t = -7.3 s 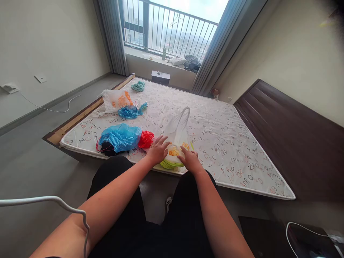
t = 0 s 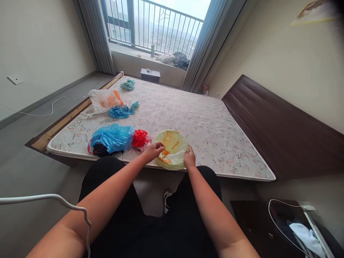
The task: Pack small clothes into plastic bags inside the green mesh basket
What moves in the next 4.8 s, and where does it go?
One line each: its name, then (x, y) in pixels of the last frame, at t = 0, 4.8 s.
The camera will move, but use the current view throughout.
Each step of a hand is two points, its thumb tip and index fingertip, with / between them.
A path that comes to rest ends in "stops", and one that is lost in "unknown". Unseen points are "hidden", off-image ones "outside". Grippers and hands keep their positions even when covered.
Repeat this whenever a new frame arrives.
green mesh basket: (171, 150) (171, 165)
white plastic bag with orange print: (171, 149) (170, 163)
left hand: (165, 148)/(164, 149) (158, 155)/(161, 148)

